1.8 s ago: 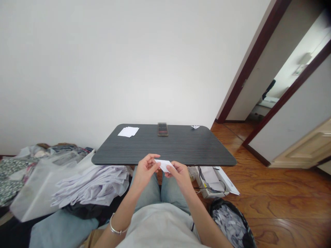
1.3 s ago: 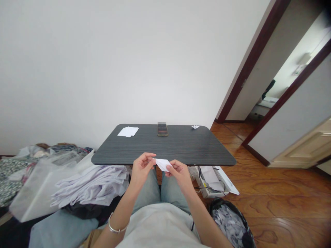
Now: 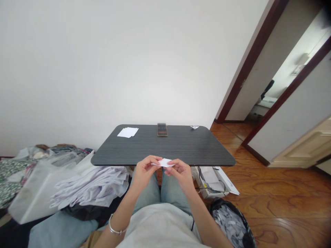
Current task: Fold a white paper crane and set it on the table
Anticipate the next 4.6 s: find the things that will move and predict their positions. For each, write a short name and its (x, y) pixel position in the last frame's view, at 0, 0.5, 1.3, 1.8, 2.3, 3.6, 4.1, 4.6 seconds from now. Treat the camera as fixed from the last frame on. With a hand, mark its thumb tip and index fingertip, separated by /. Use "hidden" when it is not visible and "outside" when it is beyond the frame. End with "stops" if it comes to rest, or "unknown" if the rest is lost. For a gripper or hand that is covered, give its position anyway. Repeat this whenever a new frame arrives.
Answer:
right hand: (167, 168)/(168, 165) (167, 169)/(169, 168) (168, 171)/(170, 172) (169, 170)/(170, 171) (169, 168)/(169, 170) (171, 166)/(171, 168) stops

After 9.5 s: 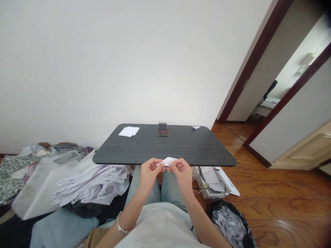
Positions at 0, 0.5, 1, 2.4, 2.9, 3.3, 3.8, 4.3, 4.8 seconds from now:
left hand: (166, 164)/(163, 162) (167, 165)/(163, 163) (167, 164)/(162, 162) (167, 166)/(165, 161) (166, 166)/(164, 162) (166, 167)/(166, 160) (166, 168)/(166, 160) (163, 168)/(164, 160) (159, 169)/(162, 158)

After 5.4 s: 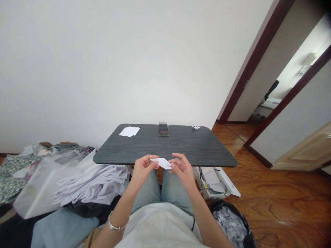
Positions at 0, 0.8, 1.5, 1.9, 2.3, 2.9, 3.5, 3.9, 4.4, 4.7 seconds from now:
partly folded white origami paper: (163, 163) (165, 170) (164, 173) (164, 174) (164, 176) (164, 177) (166, 172) (167, 167) (167, 167) (167, 164)
left hand: (160, 163)/(159, 158) (167, 167)/(164, 171) (169, 167)/(167, 172) (169, 168)/(166, 173) (169, 169)/(166, 174) (170, 169)/(166, 173) (165, 169)/(163, 172) (164, 165)/(164, 168) (164, 165)/(164, 163) (168, 171)/(168, 166)
right hand: (171, 165)/(172, 156) (168, 165)/(169, 166) (169, 165)/(168, 168) (170, 165)/(168, 168) (170, 165)/(169, 170) (168, 166)/(169, 172) (173, 162)/(171, 166) (176, 159)/(174, 163) (174, 163)/(173, 163) (175, 161)/(174, 161)

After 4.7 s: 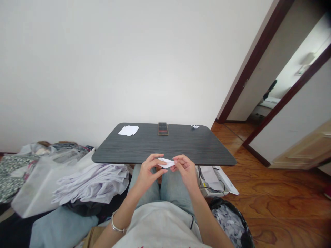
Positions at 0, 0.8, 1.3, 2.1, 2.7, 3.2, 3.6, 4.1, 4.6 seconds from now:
partly folded white origami paper: (166, 163) (164, 163) (162, 160) stops
left hand: (167, 171)/(167, 166) (162, 166)/(161, 167) (164, 167)/(163, 165) (165, 170)/(163, 170) (163, 166)/(161, 168) (162, 164)/(160, 166) (164, 167)/(161, 162) (162, 165)/(161, 167) (164, 164)/(162, 166)
right hand: (174, 160)/(173, 160) (169, 170)/(170, 170) (169, 168)/(171, 169) (167, 171)/(168, 173) (168, 169)/(170, 170) (168, 168)/(169, 170) stops

